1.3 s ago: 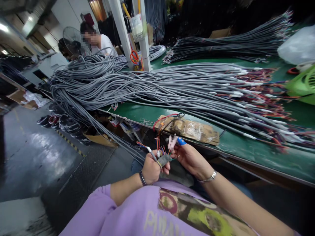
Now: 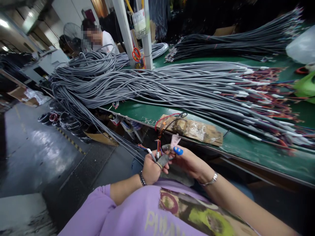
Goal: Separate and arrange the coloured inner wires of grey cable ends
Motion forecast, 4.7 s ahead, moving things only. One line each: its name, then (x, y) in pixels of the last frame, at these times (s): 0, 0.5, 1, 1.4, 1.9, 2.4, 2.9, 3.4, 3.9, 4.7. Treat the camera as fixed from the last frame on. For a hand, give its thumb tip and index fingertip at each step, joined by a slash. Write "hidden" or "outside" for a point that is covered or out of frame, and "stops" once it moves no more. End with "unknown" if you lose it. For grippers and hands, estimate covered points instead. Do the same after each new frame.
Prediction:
left hand: (168, 154)/(165, 160) (176, 163)/(169, 168) (170, 157)/(167, 167) (169, 154)/(168, 162) (173, 152)/(169, 160) (174, 161)/(169, 169) (169, 155)/(166, 161) (172, 160)/(168, 165) (167, 153)/(166, 159) (165, 152)/(164, 157)
right hand: (173, 148)/(168, 152) (168, 158)/(168, 159) (168, 156)/(171, 159) (182, 137)/(174, 146) (178, 134)/(171, 138) (172, 155)/(176, 160) (176, 156)/(176, 157) (166, 154)/(171, 157) (178, 142)/(173, 148) (177, 144)/(176, 149)

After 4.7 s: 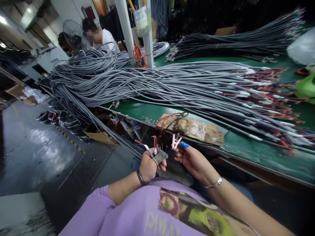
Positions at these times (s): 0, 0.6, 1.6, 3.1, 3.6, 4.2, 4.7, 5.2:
grey cable ends with coloured inner wires: (153, 151) (159, 151) (158, 151) (159, 152) (163, 161) (161, 161) (161, 160) (157, 157)
left hand: (166, 152)/(164, 156) (172, 151)/(169, 157) (171, 152)/(169, 158) (170, 154)/(172, 160) (176, 164)/(173, 176) (173, 162)/(169, 170) (176, 166)/(170, 170) (167, 156)/(165, 163)
right hand: (178, 143)/(177, 148) (180, 133)/(172, 139) (182, 132)/(172, 141) (183, 136)/(175, 144) (175, 160)/(174, 159) (172, 159)/(172, 160) (167, 159)/(170, 160) (170, 155)/(169, 155)

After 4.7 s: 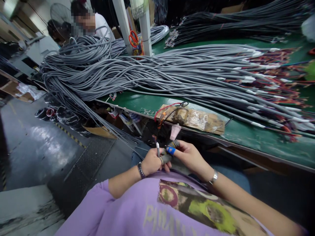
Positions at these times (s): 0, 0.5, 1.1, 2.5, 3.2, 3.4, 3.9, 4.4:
left hand: (175, 156)/(170, 161) (166, 148)/(165, 154) (166, 146)/(166, 154) (165, 146)/(163, 156) (170, 150)/(166, 159) (168, 148)/(166, 159) (169, 151)/(165, 161) (170, 152)/(165, 160)
right hand: (166, 150)/(169, 151) (169, 146)/(168, 146) (168, 150)/(172, 154) (173, 145)/(175, 147) (167, 148)/(169, 150) (167, 147)/(170, 150) (168, 146)/(168, 148) (177, 139)/(179, 142)

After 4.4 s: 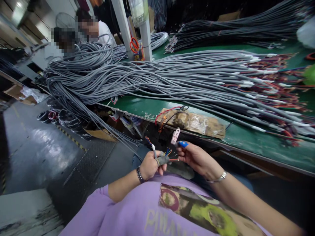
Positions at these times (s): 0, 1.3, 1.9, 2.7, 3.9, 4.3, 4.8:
grey cable ends with coloured inner wires: (159, 155) (161, 148) (163, 149) (163, 155) stops
left hand: (170, 157)/(166, 165) (173, 150)/(168, 157) (176, 152)/(170, 158) (178, 157)/(169, 166) (175, 158)/(168, 167) (173, 156)/(168, 166) (175, 158)/(169, 166)
right hand: (178, 143)/(180, 145) (178, 133)/(176, 141) (180, 127)/(173, 136) (183, 133)/(176, 141) (170, 155)/(173, 155) (170, 156)/(173, 154) (175, 154)/(174, 149)

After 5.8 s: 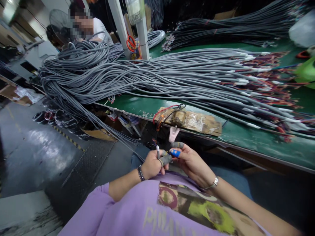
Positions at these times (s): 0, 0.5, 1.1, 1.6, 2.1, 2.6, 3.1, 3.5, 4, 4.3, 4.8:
grey cable ends with coloured inner wires: (160, 154) (159, 154) (160, 154) (160, 154) (160, 154) (159, 154) (160, 155) (157, 153) (161, 146) (161, 147) (161, 154)
left hand: (174, 156)/(168, 165) (171, 155)/(166, 163) (172, 156)/(167, 163) (173, 157)/(168, 165) (173, 158)/(167, 165) (170, 153)/(169, 162) (171, 154)/(167, 165) (168, 150)/(167, 160) (171, 143)/(172, 152) (172, 144)/(170, 154) (172, 153)/(169, 162)
right hand: (171, 151)/(173, 147) (175, 149)/(173, 148) (169, 154)/(172, 153) (177, 144)/(178, 145) (170, 152)/(172, 149) (170, 152)/(172, 150) (170, 152)/(172, 150) (181, 134)/(175, 140) (177, 125)/(171, 134) (177, 125)/(170, 133) (177, 147)/(177, 153)

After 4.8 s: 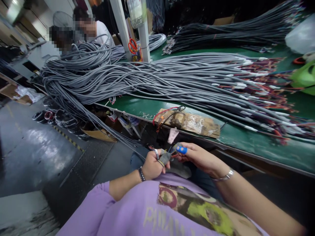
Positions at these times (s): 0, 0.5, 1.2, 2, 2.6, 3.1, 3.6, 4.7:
grey cable ends with coloured inner wires: (160, 155) (164, 159) (160, 156) (161, 148) (162, 149) (160, 149) (161, 149) (160, 153)
left hand: (171, 154)/(168, 163) (180, 165)/(173, 174) (173, 156)/(169, 167) (173, 146)/(173, 155) (173, 148)/(172, 158) (171, 147)/(172, 156) (171, 146)/(171, 157) (172, 153)/(169, 163)
right hand: (176, 149)/(176, 155) (169, 156)/(172, 159) (168, 152)/(171, 155) (178, 127)/(170, 137) (181, 127)/(170, 137) (178, 130)/(170, 140) (178, 128)/(169, 136) (168, 150)/(170, 151)

